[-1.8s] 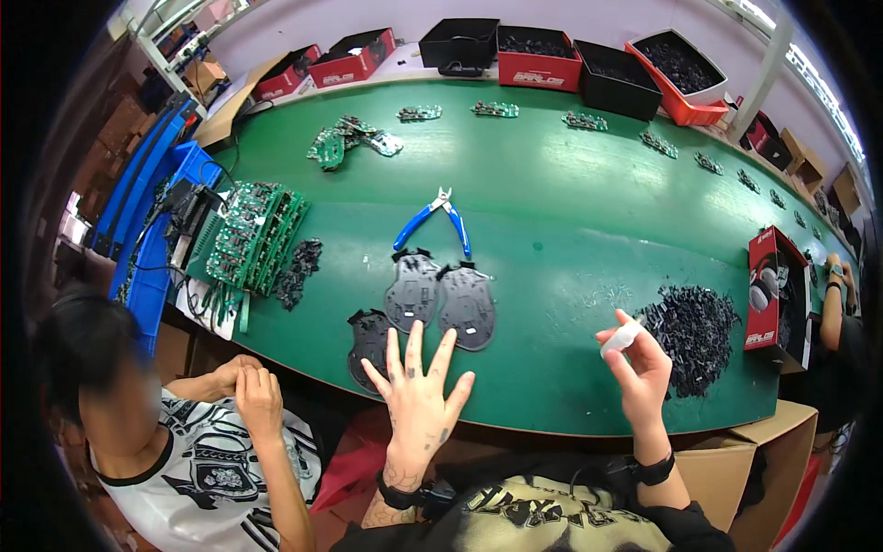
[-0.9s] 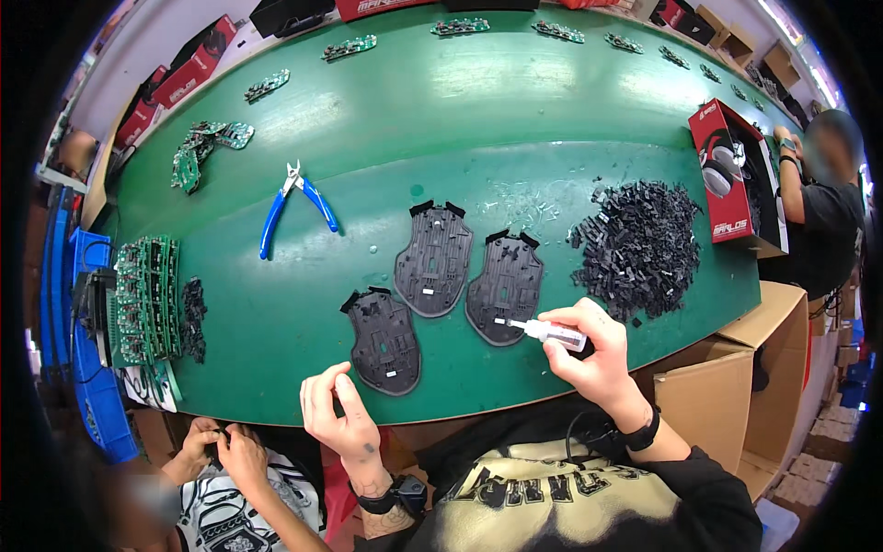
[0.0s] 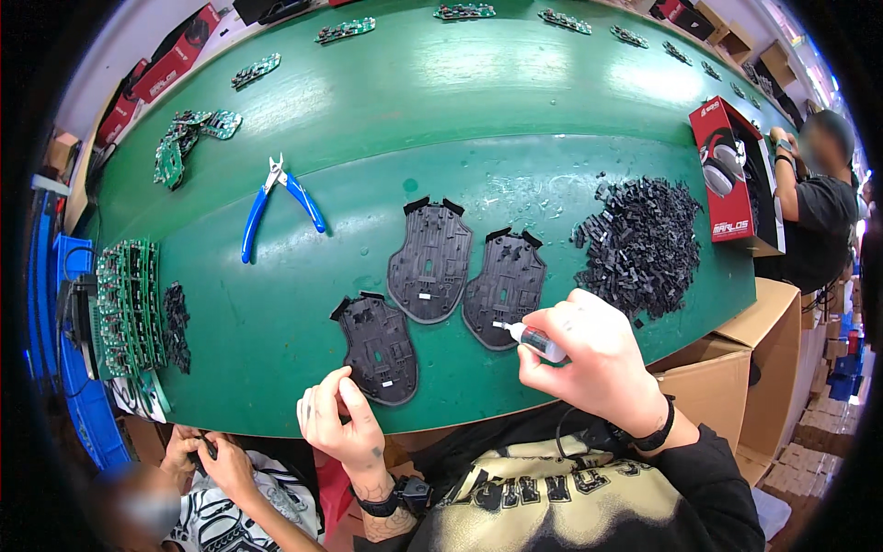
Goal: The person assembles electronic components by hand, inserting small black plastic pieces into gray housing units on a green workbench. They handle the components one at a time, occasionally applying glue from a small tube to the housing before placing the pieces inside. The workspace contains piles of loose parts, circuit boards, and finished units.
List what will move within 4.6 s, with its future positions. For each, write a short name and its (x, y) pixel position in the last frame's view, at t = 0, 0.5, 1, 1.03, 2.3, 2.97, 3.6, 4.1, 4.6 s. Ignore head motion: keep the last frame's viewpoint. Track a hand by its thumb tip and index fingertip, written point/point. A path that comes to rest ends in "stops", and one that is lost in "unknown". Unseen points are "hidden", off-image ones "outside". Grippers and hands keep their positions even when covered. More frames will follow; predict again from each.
small white glue bottle: (539, 342) (562, 285) (551, 338) (550, 340) (493, 285) (472, 289) (461, 364) (436, 383) (439, 375)
left hand: (342, 380)/(343, 371) (347, 384)/(346, 372) (491, 389)/(498, 357) (491, 390)/(498, 357) (492, 368)/(479, 323) (494, 368)/(483, 330) (426, 432)/(428, 410) (421, 417)/(420, 395) (426, 422)/(420, 399)
right hand: (531, 349)/(535, 332) (551, 297)/(547, 278) (525, 335)/(537, 322) (525, 336)/(537, 324) (465, 292)/(476, 274) (448, 303)/(460, 282) (440, 372)/(444, 353) (424, 395)/(422, 376) (423, 384)/(422, 366)

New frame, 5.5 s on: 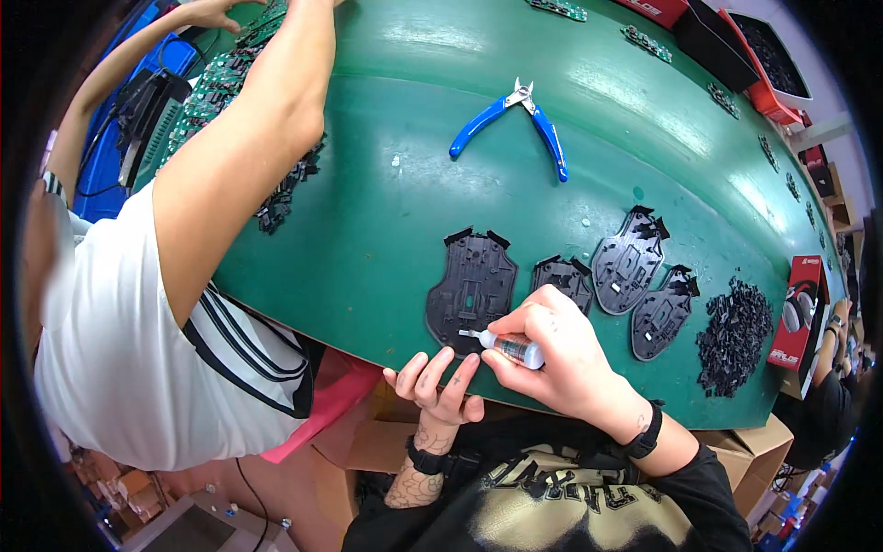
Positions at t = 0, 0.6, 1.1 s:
small white glue bottle: (510, 348) (605, 319) (660, 363)
dark gray mouse housing: (470, 290) (470, 290) (440, 296)
left hand: (479, 404)/(465, 361) (449, 379)/(451, 358) (464, 270)/(481, 229)
right hand: (490, 363)/(499, 334) (591, 341)/(600, 299) (678, 377)/(657, 344)

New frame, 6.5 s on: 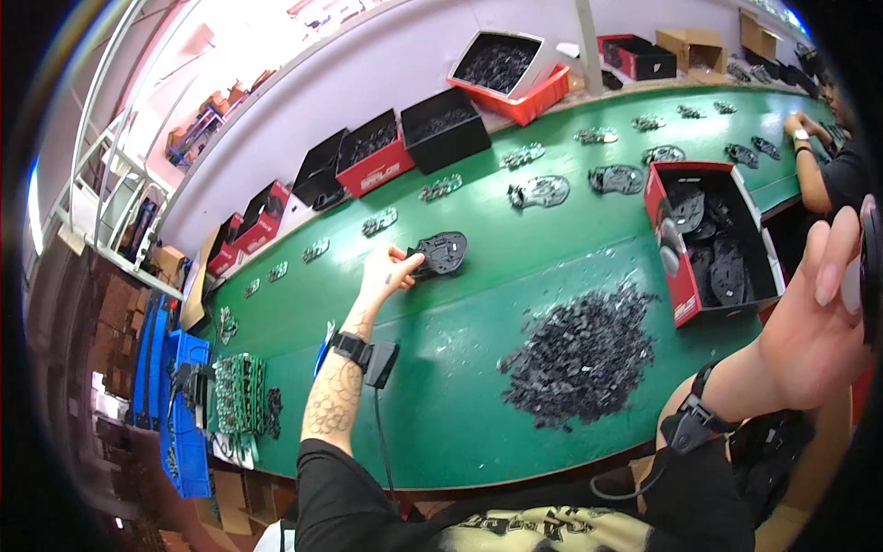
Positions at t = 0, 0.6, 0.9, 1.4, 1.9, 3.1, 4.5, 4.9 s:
small white glue bottle: (853, 283) (707, 205) (369, 374) (356, 332) (353, 339) stops
dark gray mouse housing: (440, 253) (483, 218) stops
bunch of dark gray mouse housings: hidden hidden hidden hidden hidden (778, 392) (795, 397) (826, 402)
left hand: (420, 259)/(404, 262) (431, 324)/(425, 302) (416, 450)/(404, 426) (415, 443)/(402, 421) (404, 441)/(392, 420) (492, 437)/(504, 425) (530, 439)/(542, 432) (516, 447)/(534, 435)

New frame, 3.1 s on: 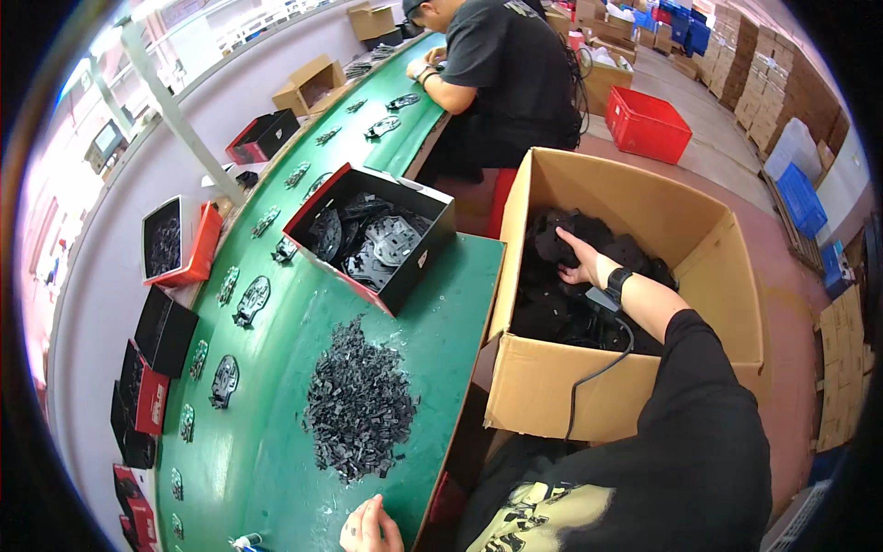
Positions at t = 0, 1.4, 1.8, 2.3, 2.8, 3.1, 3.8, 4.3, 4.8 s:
bunch of dark gray mouse housings: (563, 241) (571, 230) (590, 202) (556, 227) (548, 240) (550, 244) (464, 366) (294, 549) (290, 551)
left hand: (381, 514)/(374, 500) (397, 491)/(396, 479) (399, 504)/(397, 486) (343, 457)/(315, 430) (351, 340)/(344, 307) (375, 354)/(381, 329) unknown
right hand: (557, 229)/(559, 244) (570, 217)/(565, 218) (612, 191)/(599, 187) (585, 215)/(572, 212) (578, 226)/(563, 224) (578, 228)/(563, 227) (516, 354)/(490, 334) (307, 543)/(293, 508) (312, 510)/(288, 470)

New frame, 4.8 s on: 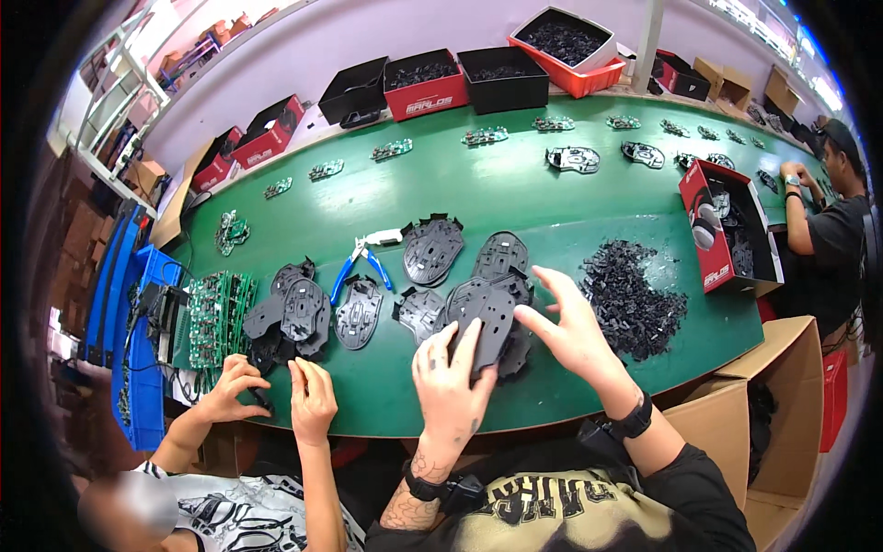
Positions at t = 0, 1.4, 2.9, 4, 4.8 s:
small white glue bottle: (385, 236) (375, 245) (376, 259) stops
dark gray mouse housing: (477, 323) (666, 344) (633, 355) (594, 305) (596, 312)
small black plastic piece: hidden hidden hidden (642, 271) (604, 347)
left hand: (488, 364)/(472, 324) (373, 253)/(368, 243) (390, 273)/(367, 243) (577, 335)/(572, 301) (586, 351)/(580, 319)
right hand: (523, 314)/(540, 269) (665, 348)/(673, 328) (629, 363)/(642, 338) (648, 277)/(646, 267) (612, 356)/(611, 345)

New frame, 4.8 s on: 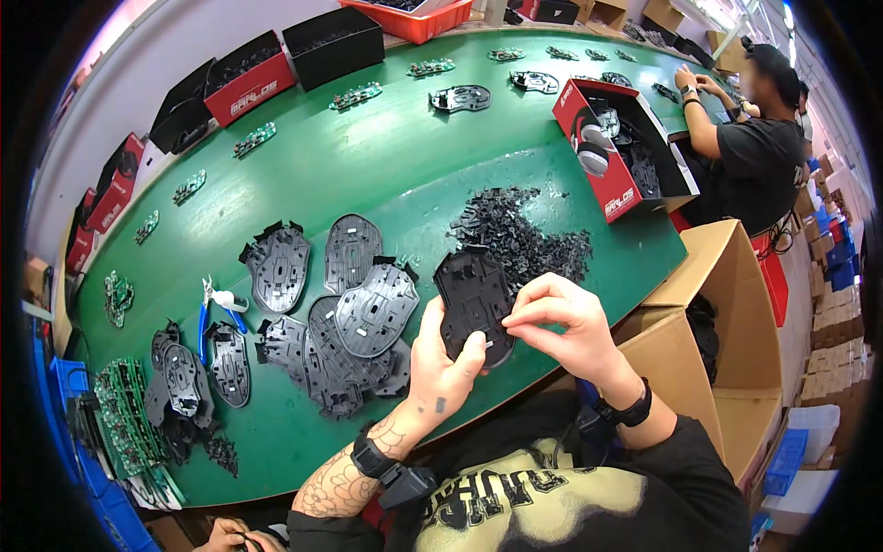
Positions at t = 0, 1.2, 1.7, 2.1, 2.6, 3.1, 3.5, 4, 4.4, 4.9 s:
dark gray mouse housing: (475, 304) (476, 321) (410, 227) (400, 127) (427, 125) stops
dark gray mouse housing: (377, 309) (377, 309) (377, 309) (377, 309) (377, 309) (378, 293) (479, 352) (479, 329) stops
small black plastic piece: hidden hidden hidden hidden hidden (530, 195) (558, 301) (520, 350) stops
left hand: (483, 336)/(466, 298) (496, 344)/(490, 312) (494, 344)/(503, 305) (509, 355)/(516, 321) (494, 355)/(503, 335) (396, 306)/(357, 259) (463, 327)/(471, 319) (472, 322)/(468, 303) (474, 322)/(471, 302) (479, 324)/(475, 306)
right hand: (516, 332)/(511, 322) (513, 318)/(517, 304) (460, 194)/(457, 188) (405, 120)/(416, 114) (448, 119)/(448, 112) (538, 195)/(538, 189) (563, 275)/(562, 273) (527, 355)/(524, 343) stops

